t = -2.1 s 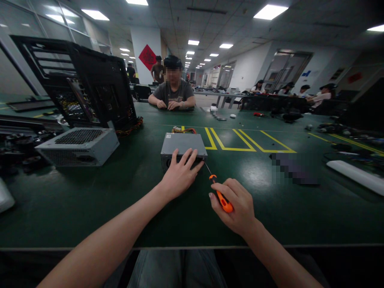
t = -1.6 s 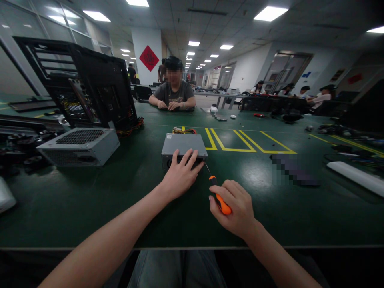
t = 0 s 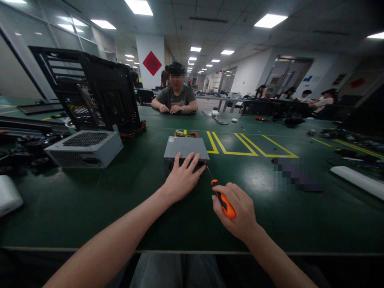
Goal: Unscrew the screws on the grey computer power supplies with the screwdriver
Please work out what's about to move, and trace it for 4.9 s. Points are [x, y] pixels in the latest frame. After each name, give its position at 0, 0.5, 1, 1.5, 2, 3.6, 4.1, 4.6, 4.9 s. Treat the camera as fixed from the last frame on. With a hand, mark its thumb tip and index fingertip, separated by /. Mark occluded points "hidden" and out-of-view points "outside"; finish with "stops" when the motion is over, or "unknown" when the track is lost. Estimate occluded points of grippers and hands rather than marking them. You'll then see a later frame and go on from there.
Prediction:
left hand: [199, 177]/[206, 166] [198, 177]/[206, 166] [199, 173]/[203, 164] [202, 169]/[200, 157] [202, 164]/[199, 157] stops

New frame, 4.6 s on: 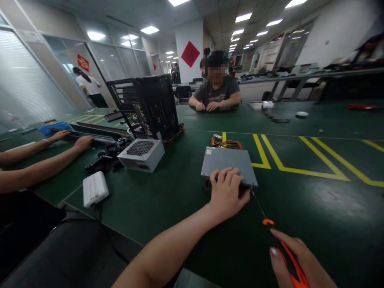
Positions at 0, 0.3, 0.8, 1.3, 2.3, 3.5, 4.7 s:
orange and black screwdriver: [276, 238] [268, 244] [270, 250] [274, 249] [275, 249] [276, 249] [278, 252]
left hand: [248, 191]/[244, 180] [247, 192]/[243, 181] [237, 199]/[242, 182] [238, 197]/[241, 181] [233, 193]/[234, 176] [238, 205]/[252, 196] [237, 205]/[251, 198]
right hand: [268, 251]/[268, 232] [262, 253]/[261, 240] [264, 258]/[265, 247] [275, 261]/[276, 250] [275, 264]/[277, 247] [274, 263]/[275, 251] [276, 268]/[278, 256]

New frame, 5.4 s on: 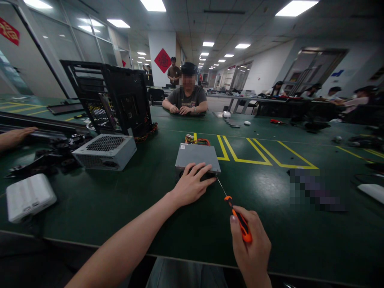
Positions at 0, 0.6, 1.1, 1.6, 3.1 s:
left hand: [206, 185]/[216, 179] [210, 186]/[218, 176] [212, 181]/[219, 170] [217, 177]/[217, 166] [212, 175]/[217, 166]

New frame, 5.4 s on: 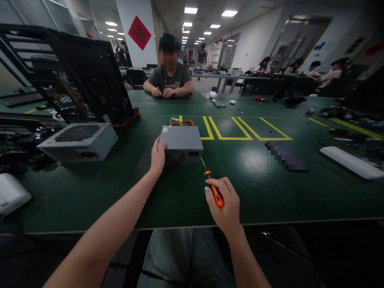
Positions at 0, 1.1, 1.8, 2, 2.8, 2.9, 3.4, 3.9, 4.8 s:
left hand: [164, 143]/[162, 135] [164, 142]/[162, 135] [191, 159]/[199, 151] stops

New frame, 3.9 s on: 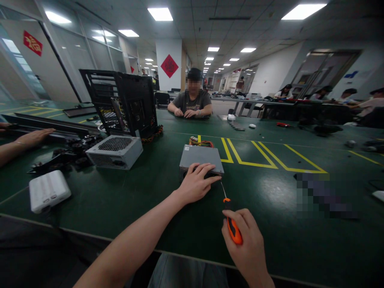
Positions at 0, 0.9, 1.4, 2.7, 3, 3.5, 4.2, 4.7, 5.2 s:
orange and black screwdriver: [229, 211] [230, 211] [229, 212] [233, 211] [230, 211] [231, 211] [231, 211] [232, 214] [218, 209]
right hand: [227, 221]/[224, 214] [228, 221]/[224, 213] [226, 221]/[223, 211] [228, 219]/[232, 207] [227, 220]/[225, 210] [229, 220]/[227, 210] [229, 221]/[227, 213] [230, 225]/[229, 217] [217, 217]/[214, 210]

